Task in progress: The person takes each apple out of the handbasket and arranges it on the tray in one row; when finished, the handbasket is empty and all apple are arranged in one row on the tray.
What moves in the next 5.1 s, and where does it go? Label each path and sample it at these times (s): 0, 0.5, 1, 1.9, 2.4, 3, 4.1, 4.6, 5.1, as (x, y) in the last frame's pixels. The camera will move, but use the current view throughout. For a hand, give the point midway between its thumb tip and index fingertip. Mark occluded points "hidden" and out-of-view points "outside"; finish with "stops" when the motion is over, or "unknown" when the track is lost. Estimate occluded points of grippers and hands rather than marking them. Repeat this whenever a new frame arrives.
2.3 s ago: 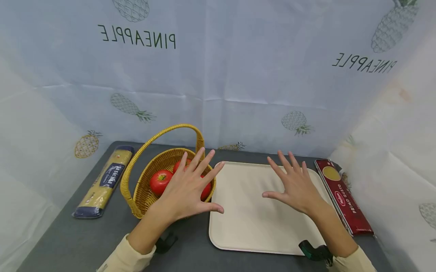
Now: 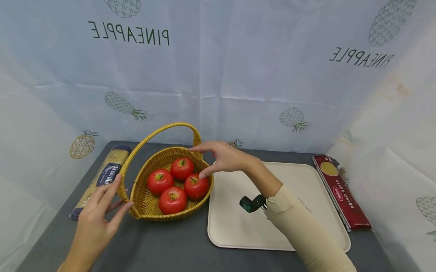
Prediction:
right hand: (193, 166) (189, 176) (187, 182) (186, 185) (187, 187) (187, 189) (187, 191) (187, 189) (186, 183)

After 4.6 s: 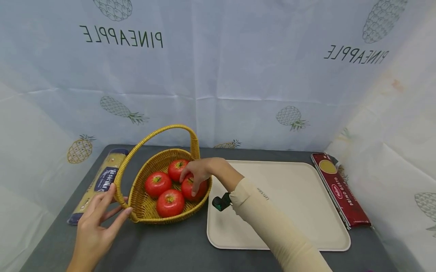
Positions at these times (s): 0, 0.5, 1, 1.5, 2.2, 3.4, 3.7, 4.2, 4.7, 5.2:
red apple: (194, 188) (193, 183) (194, 175) (206, 166) (228, 159) (229, 173) (227, 173) stops
right hand: (184, 191) (183, 185) (185, 178) (199, 168) (222, 161) (223, 172) stops

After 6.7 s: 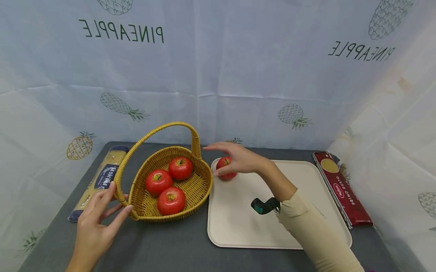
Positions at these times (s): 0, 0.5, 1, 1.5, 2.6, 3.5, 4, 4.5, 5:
red apple: (171, 201) (171, 201) (171, 201) (171, 201) (171, 201) (173, 202) (174, 201) (178, 200) (180, 199)
right hand: (208, 163) (190, 170) (176, 179) (169, 186) (165, 196) (162, 202) (164, 202) (168, 203) (169, 204)

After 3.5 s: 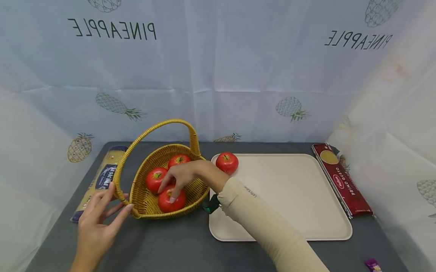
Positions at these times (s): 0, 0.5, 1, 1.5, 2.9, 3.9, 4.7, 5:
red apple: (172, 199) (173, 199) (178, 198) (179, 197) (181, 189) (193, 173) (228, 158) (238, 157)
right hand: (162, 200) (164, 200) (167, 202) (169, 202) (169, 193) (182, 175) (221, 158) (232, 156)

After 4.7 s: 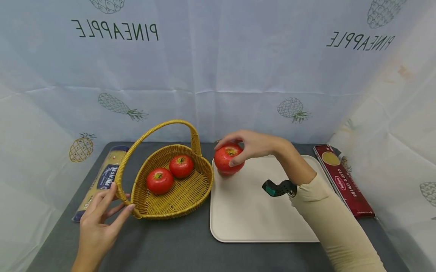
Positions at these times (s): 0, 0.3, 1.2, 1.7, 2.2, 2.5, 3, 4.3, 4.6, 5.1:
red apple: (229, 159) (240, 157) (254, 160) (255, 166) stops
right hand: (222, 158) (233, 157) (250, 158) (252, 163) (250, 164) (250, 163) (251, 162) (256, 156) (255, 153) (245, 154)

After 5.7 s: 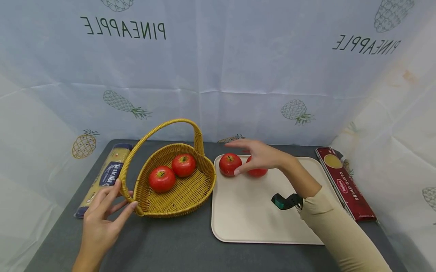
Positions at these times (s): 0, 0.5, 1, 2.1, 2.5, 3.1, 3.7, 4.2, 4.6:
red apple: (183, 165) (183, 165) (183, 165) (183, 165) (184, 165) (183, 166) (185, 169) (189, 174) (191, 178)
right hand: (230, 160) (216, 165) (197, 166) (182, 163) (179, 165) (176, 167) (177, 171) (179, 176) (180, 179)

